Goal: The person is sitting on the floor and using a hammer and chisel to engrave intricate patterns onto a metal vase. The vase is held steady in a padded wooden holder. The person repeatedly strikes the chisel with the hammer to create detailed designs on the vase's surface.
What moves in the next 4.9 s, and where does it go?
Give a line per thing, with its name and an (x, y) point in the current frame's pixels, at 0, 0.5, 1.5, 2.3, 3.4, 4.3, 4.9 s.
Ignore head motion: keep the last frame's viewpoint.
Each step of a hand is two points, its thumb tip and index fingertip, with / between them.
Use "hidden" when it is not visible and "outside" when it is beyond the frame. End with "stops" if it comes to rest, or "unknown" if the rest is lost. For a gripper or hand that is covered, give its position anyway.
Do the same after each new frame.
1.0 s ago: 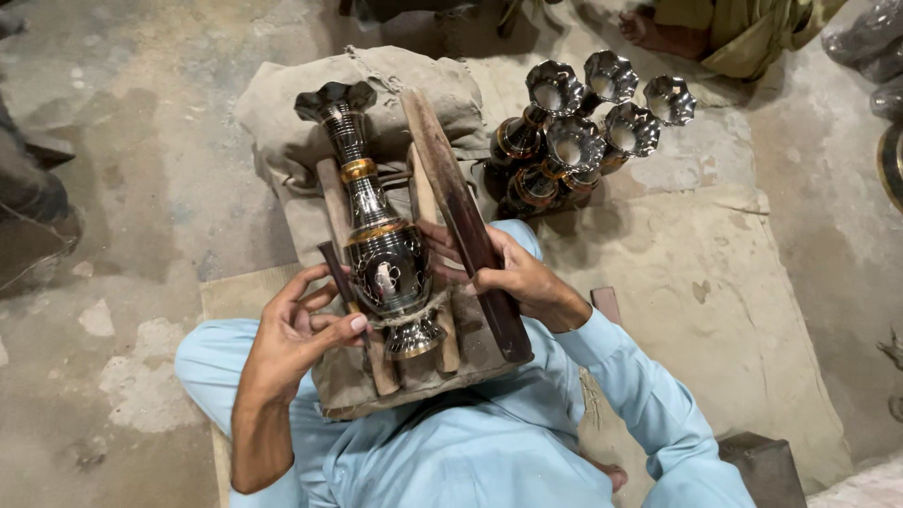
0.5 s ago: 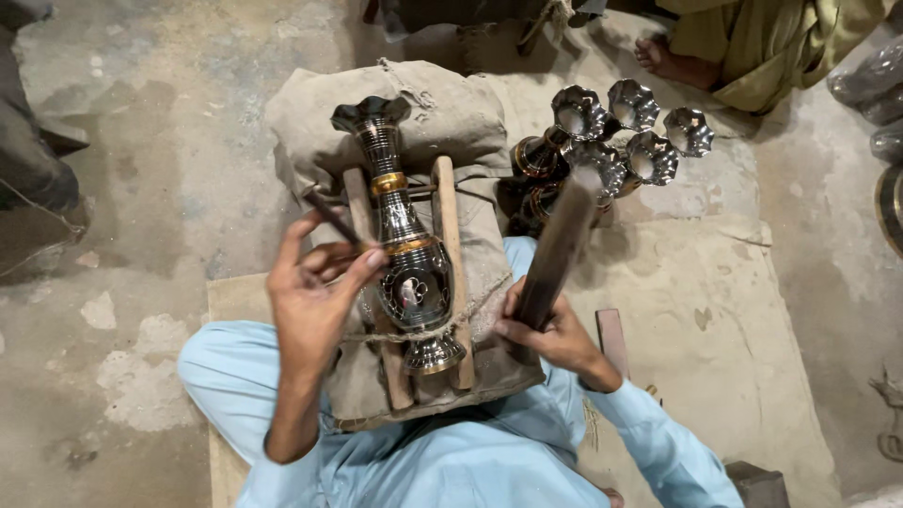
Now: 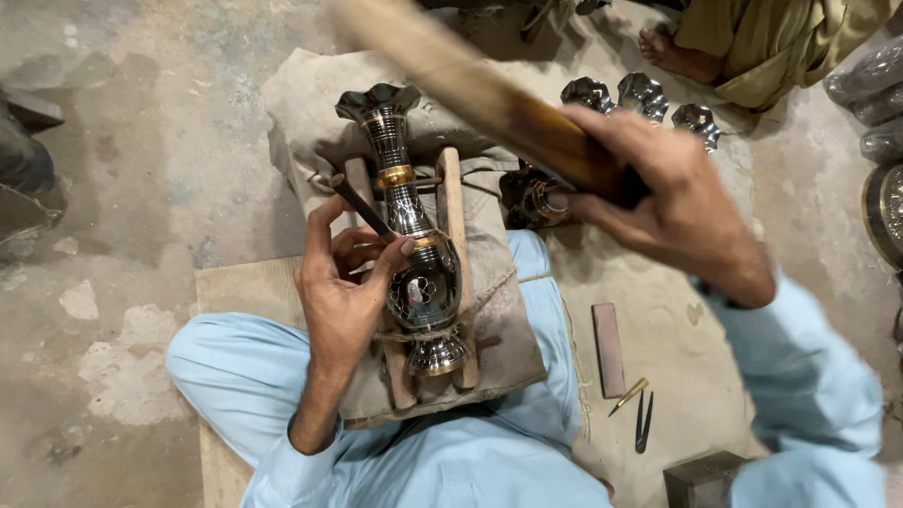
long wooden striking stick: (497, 107) (423, 126) (484, 129) (591, 141) (566, 235) (515, 129) (386, 110)
thin dark metal chisel: (367, 212) (363, 223) (394, 212) (451, 215) (414, 198) (411, 211) (375, 219)
left hand: (404, 241)/(359, 200) (402, 246)/(349, 209) (410, 247)/(385, 198) (441, 262)/(444, 202) (424, 246)/(404, 182) (423, 249)/(401, 194) (411, 252)/(370, 214)
right hand: (566, 200)/(559, 107) (528, 113)/(446, 52) (581, 144)/(508, 69) (623, 223)/(604, 143) (612, 278)/(593, 221) (602, 142)/(561, 81) (516, 119)/(430, 67)

